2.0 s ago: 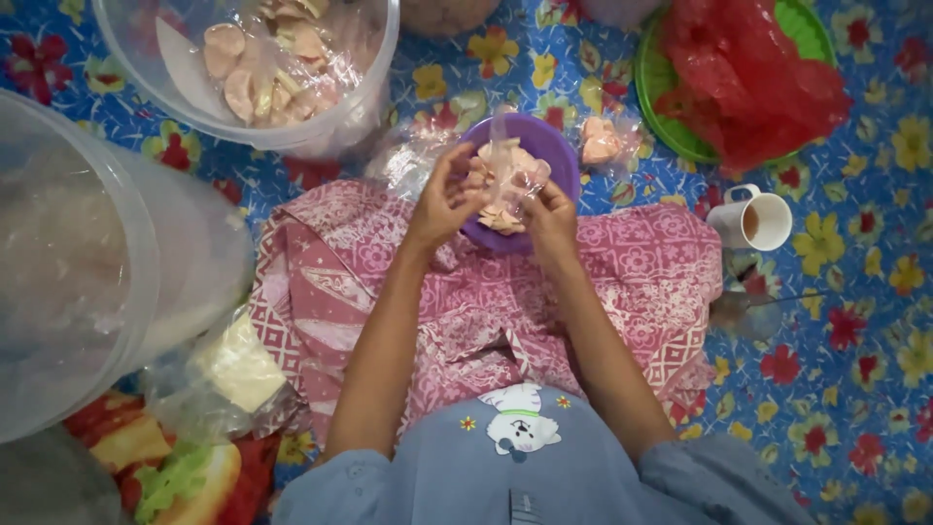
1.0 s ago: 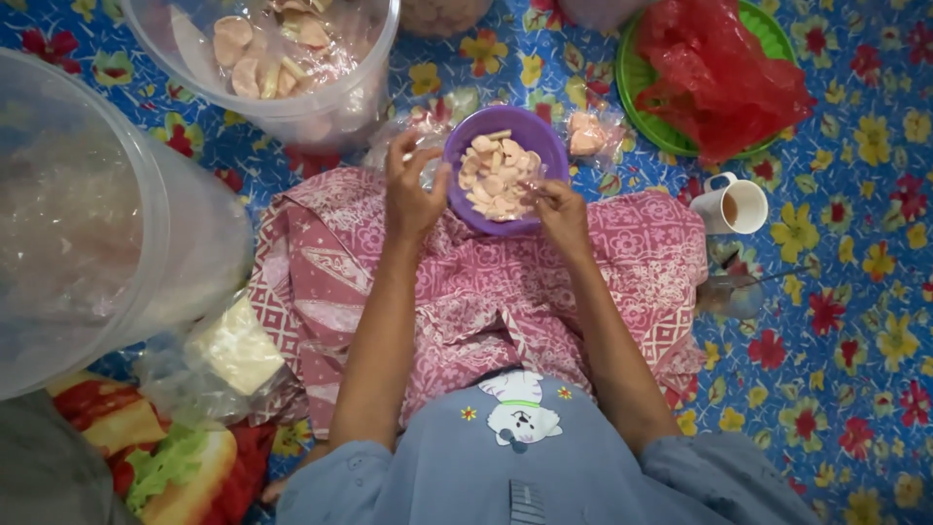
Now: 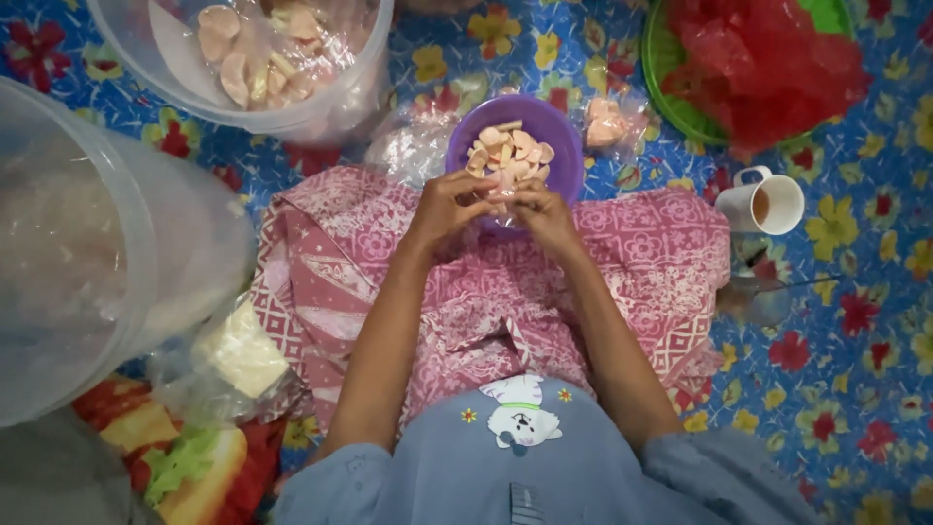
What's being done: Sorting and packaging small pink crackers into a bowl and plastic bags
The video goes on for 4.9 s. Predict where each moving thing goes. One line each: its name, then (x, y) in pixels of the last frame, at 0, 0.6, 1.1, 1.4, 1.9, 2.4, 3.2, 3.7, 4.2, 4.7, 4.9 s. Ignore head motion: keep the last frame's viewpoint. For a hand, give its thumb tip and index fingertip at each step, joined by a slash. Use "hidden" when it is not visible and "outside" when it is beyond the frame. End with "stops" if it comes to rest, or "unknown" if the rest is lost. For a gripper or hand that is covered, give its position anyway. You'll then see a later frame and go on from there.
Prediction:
small clear plastic bag: (501, 200) (470, 167) (467, 166) (467, 163) (466, 166) (469, 171) (481, 203) (479, 199) (464, 167) stops
handful of pink crackers: hidden hidden hidden hidden hidden (518, 181) (497, 198) (478, 195) (461, 168) stops
left hand: (496, 213)/(497, 186) (467, 171)/(456, 148) (466, 167)/(454, 148) (463, 166)/(451, 146) (462, 169)/(450, 149) (466, 175)/(455, 154) (487, 215)/(483, 189) (485, 207)/(482, 178) (472, 178)/(461, 146) stops
right hand: (511, 215)/(501, 205) (534, 192)/(525, 179) (535, 184)/(530, 163) (496, 192)/(496, 186) (498, 190)/(499, 167) (512, 187)/(517, 181) (506, 195)/(512, 184) (499, 198)/(502, 182) (510, 170)/(508, 161) (500, 154)/(503, 147) (517, 153)/(521, 145)

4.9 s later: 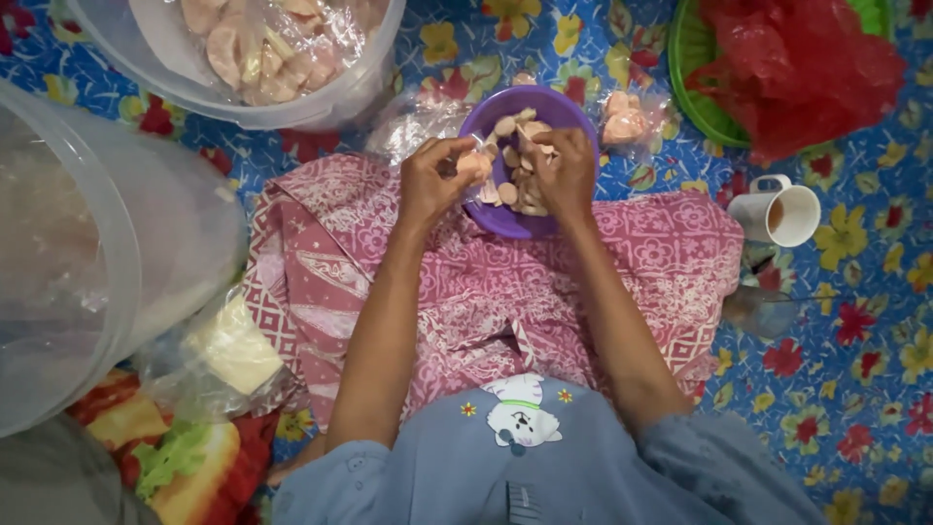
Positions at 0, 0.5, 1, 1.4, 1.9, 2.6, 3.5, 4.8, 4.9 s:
small clear plastic bag: (475, 166) (487, 186) (490, 196) (487, 208) (489, 210) (493, 208) (500, 206) (504, 215) (503, 216)
handful of pink crackers: (472, 166) (484, 187) (486, 207) (485, 219) (491, 217) (493, 215) hidden hidden hidden
handful of pink crackers: (536, 141) (531, 170) (521, 189) (516, 197) (517, 199) (514, 196) (505, 199) (504, 216) (502, 217)
left hand: (483, 175)/(474, 142) (498, 198)/(490, 163) (500, 214)/(495, 181) (499, 231)/(505, 198) (502, 218)/(513, 187) (505, 218)/(507, 173) (505, 224)/(504, 188) (506, 212)/(505, 203) (508, 210)/(505, 202)
right hand: (531, 152)/(536, 144) (538, 189)/(542, 179) (528, 216)/(530, 211) (529, 223)/(528, 219) (534, 223)/(533, 221) (530, 213)/(533, 210) (521, 226)/(524, 208) (521, 210)/(524, 205) (521, 207)/(523, 205)

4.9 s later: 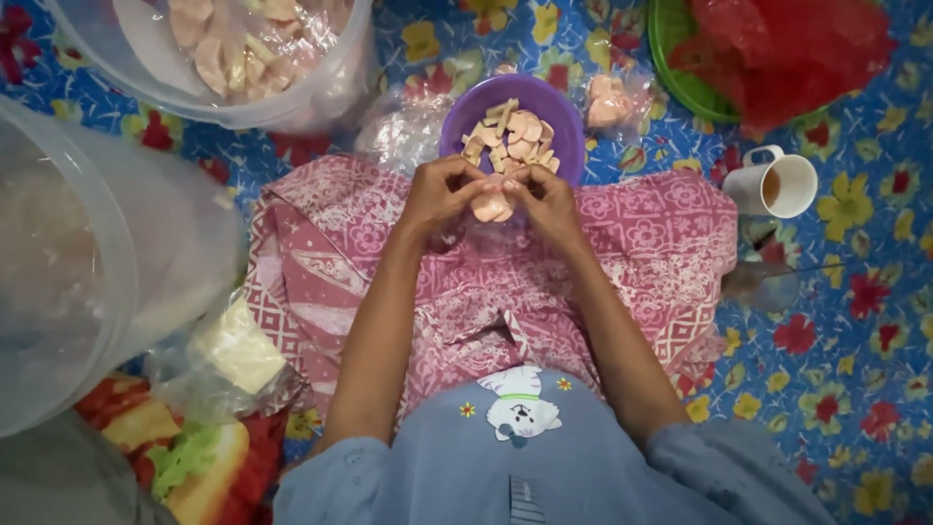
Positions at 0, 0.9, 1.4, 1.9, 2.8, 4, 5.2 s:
small clear plastic bag: (493, 203) (623, 83) (622, 105) stops
small clear plastic bag: hidden hidden hidden hidden hidden (471, 160) (531, 202)
handful of pink crackers: (493, 204) (623, 81) (622, 106) stops
left hand: (491, 191)/(488, 183) (388, 133)/(380, 123) (429, 168)/(419, 138) (429, 165)/(408, 140) (415, 164)/(401, 148) (467, 170)/(457, 154) (509, 200)/(501, 194)
right hand: (505, 189)/(507, 186) (646, 107)/(653, 99) (591, 159)/(613, 131) (560, 200)/(561, 180) (549, 225)/(547, 206) (543, 212)/(536, 191) (550, 217)/(555, 213)

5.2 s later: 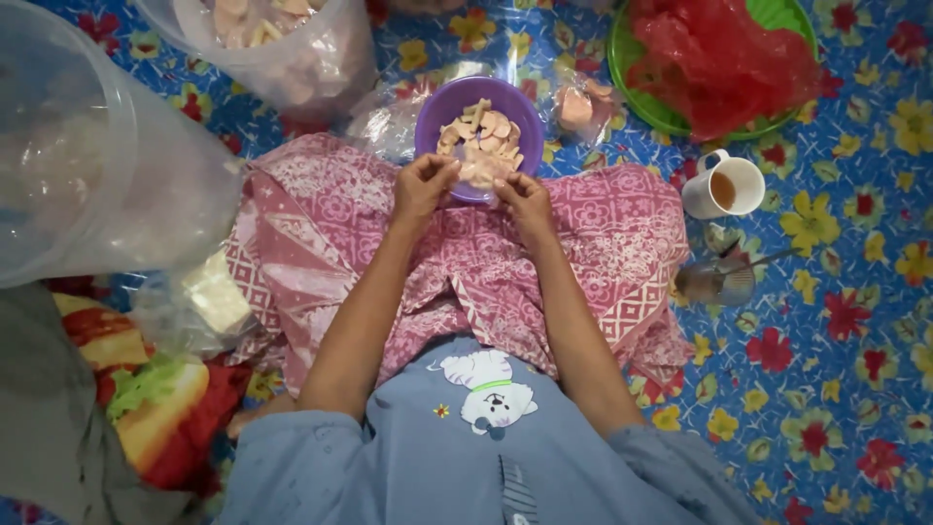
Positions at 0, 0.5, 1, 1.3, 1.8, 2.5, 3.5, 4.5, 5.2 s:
small clear plastic bag: (478, 169) (479, 160) (469, 141) (471, 134) (459, 144) (467, 149) (477, 161) (428, 135) (451, 152)
left hand: (458, 165)/(452, 161) (431, 146)/(426, 142) (461, 160)/(464, 153) (460, 160)/(460, 153) (449, 150)/(445, 152) (459, 155)/(455, 159) (469, 184)/(465, 149) (424, 140)/(413, 127) (446, 165)/(439, 146)
right hand: (495, 184)/(501, 181) (499, 178)/(501, 175) (462, 158)/(467, 159) (463, 147)/(468, 151) (474, 149)/(480, 147) (480, 157)/(472, 156) (501, 190)/(486, 182) (474, 184)/(471, 171) (483, 154)/(484, 150)

